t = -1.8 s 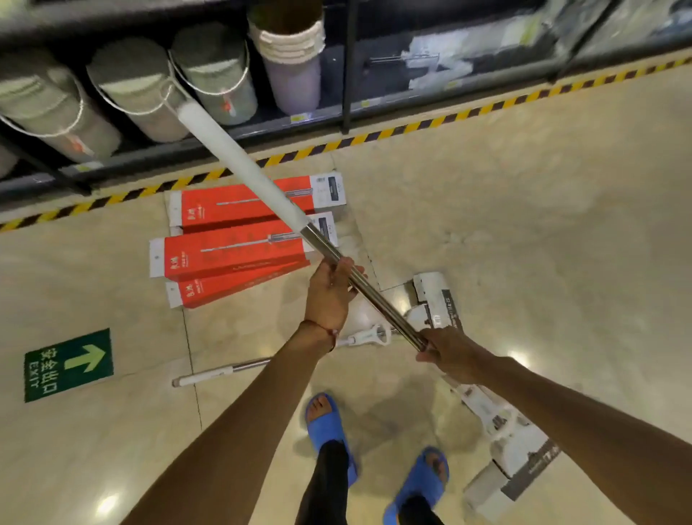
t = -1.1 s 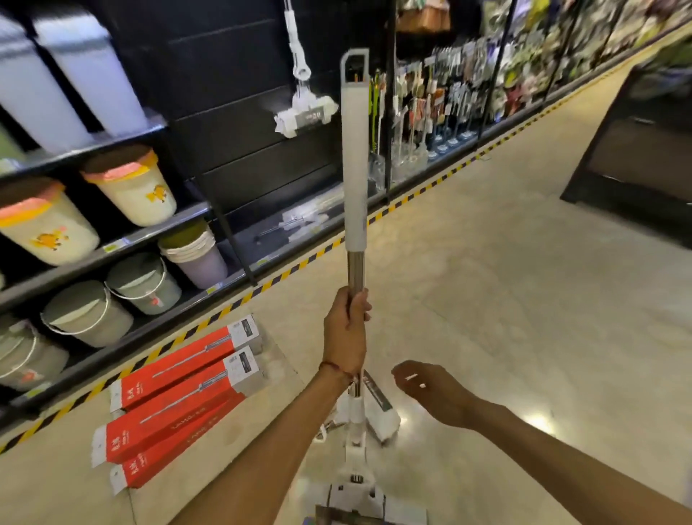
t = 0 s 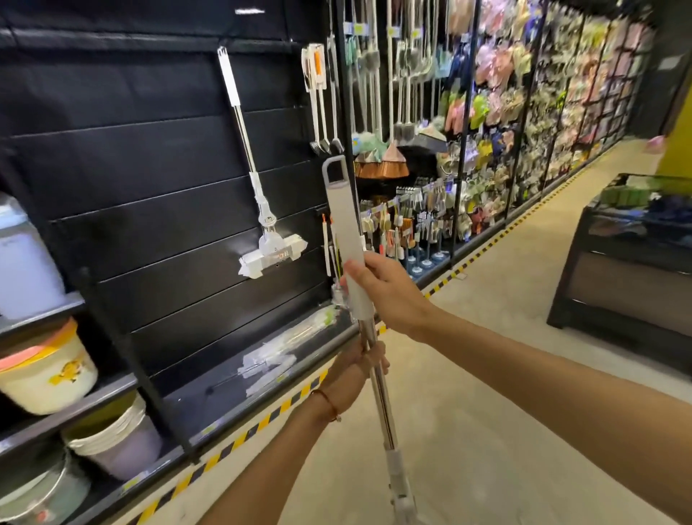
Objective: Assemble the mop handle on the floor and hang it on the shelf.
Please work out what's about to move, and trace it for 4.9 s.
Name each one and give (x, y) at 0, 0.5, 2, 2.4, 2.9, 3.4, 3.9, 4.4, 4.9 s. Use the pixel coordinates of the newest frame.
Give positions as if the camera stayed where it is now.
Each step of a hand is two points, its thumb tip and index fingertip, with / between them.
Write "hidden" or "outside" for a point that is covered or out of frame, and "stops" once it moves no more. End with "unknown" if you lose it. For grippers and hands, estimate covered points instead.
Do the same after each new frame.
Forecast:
white sponge mop with steel handle: (384, 411) (388, 301) (288, 164) (273, 152) (260, 159) (254, 162) stops
left hand: (385, 342)/(383, 353) (382, 219)/(391, 245) (278, 99)/(282, 121) (265, 92)/(270, 113) (249, 102)/(255, 119) (246, 115)/(244, 116) (243, 114)/(242, 113) (247, 146)/(241, 141) (265, 189)/(256, 188)
right hand: (347, 259)/(342, 272) (369, 163)/(365, 176) (263, 68)/(262, 70) (250, 61)/(250, 67) (240, 75)/(239, 79) (234, 81)/(237, 87) (234, 89)/(236, 90) (258, 139)/(256, 138) (280, 191)/(279, 190)

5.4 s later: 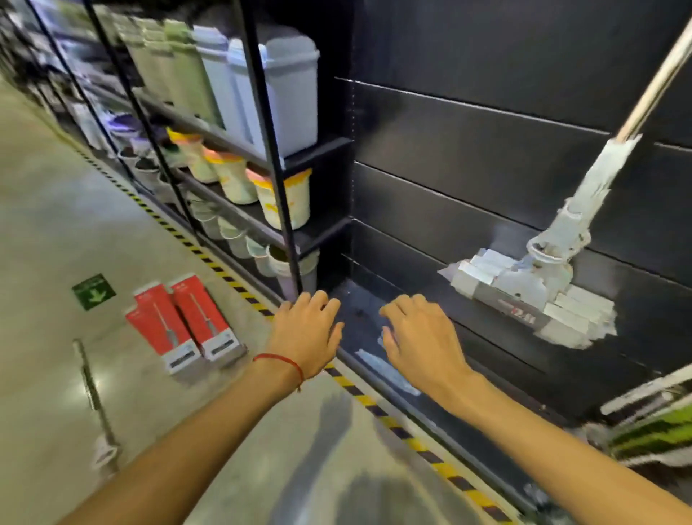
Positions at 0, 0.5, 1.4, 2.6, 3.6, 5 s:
white sponge mop with steel handle: (95, 406) (95, 406) (95, 406) (95, 406) (95, 406) (50, 375)
left hand: (342, 322)/(335, 307) (6, 486)/(16, 456) outside outside (1, 344)/(10, 342) (31, 333)/(31, 332)
right hand: (390, 338)/(392, 325) (113, 473)/(119, 452) outside outside (21, 356)/(32, 355) (46, 379)/(47, 383)

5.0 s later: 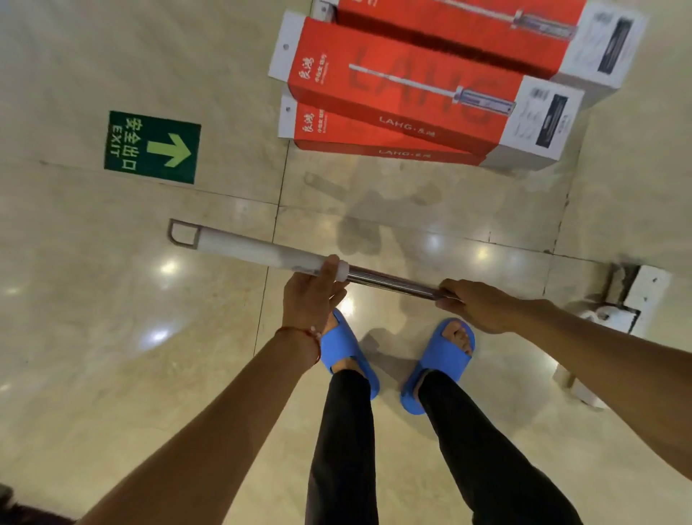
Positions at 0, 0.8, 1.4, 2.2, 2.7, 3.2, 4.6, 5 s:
white sponge mop with steel handle: (432, 293) outside hidden hidden hidden hidden hidden hidden
right hand: (435, 302)/(441, 305) outside unknown

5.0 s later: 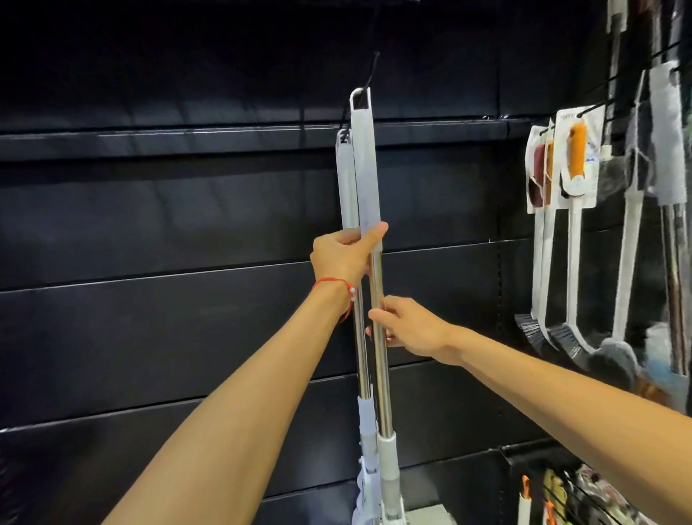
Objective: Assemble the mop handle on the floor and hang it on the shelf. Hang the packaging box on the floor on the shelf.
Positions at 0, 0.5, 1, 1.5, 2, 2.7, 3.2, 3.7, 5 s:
white sponge mop with steel handle: (384, 406) (384, 388) (382, 385) (370, 388) stops
left hand: (382, 223)/(376, 237) (373, 223)/(365, 248) (371, 250)/(364, 245) (316, 427)/(319, 393) outside unknown
right hand: (369, 311)/(370, 322) (371, 300)/(367, 306) (374, 307)/(372, 301) (361, 429)/(374, 416) outside unknown

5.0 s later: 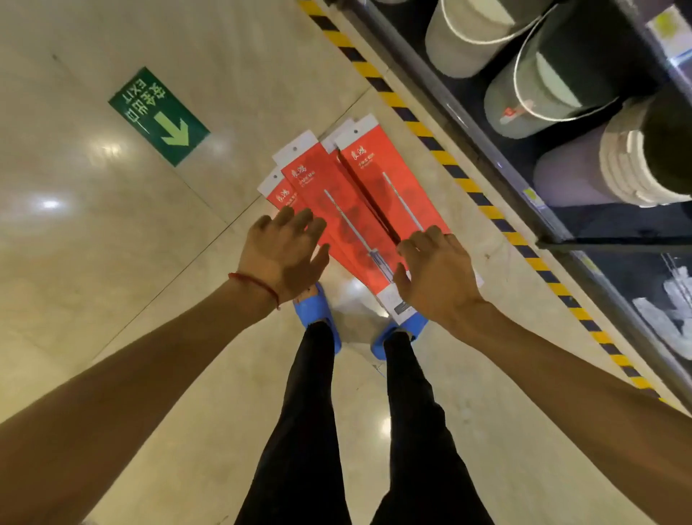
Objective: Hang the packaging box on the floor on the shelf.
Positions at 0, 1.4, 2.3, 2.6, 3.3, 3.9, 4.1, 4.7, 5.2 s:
long red mop packaging box: (348, 225) (339, 242) (427, 255) (538, 383) outside hidden hidden hidden hidden
left hand: (321, 248)/(312, 226) (348, 265)/(338, 273) (396, 295)/(391, 264) (621, 395)/(576, 309) unknown
right hand: (409, 267)/(412, 259) (368, 265)/(366, 263) (490, 263)/(458, 254) (662, 495)/(575, 416) unknown

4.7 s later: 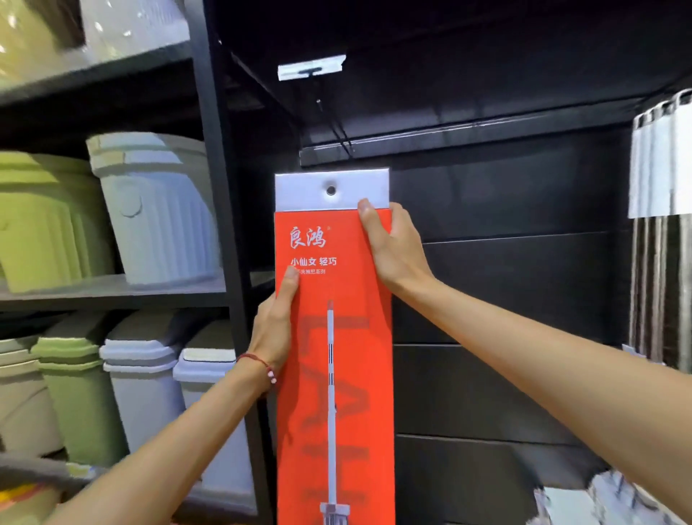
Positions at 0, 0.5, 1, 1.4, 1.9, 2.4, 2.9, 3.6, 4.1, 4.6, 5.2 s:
long red mop packaging box: (334, 379) (330, 293) (324, 250) (325, 254) (346, 263) (356, 259) (357, 266) (355, 278) (355, 278) (355, 278) hidden
left hand: (297, 263)/(319, 280) (304, 192)/(323, 218) (297, 163)/(315, 188) (299, 168)/(317, 192) (324, 189)/(330, 220) (337, 197)/(336, 227) (349, 255)/(341, 246) (336, 360)/(333, 351) outside unknown
right hand: (363, 198)/(365, 219) (344, 133)/(344, 155) (321, 107)/(323, 127) (328, 121)/(336, 138) (355, 188)/(358, 181) (363, 195)/(377, 183) (368, 231)/(383, 210) (385, 375)/(389, 370) outside outside unknown

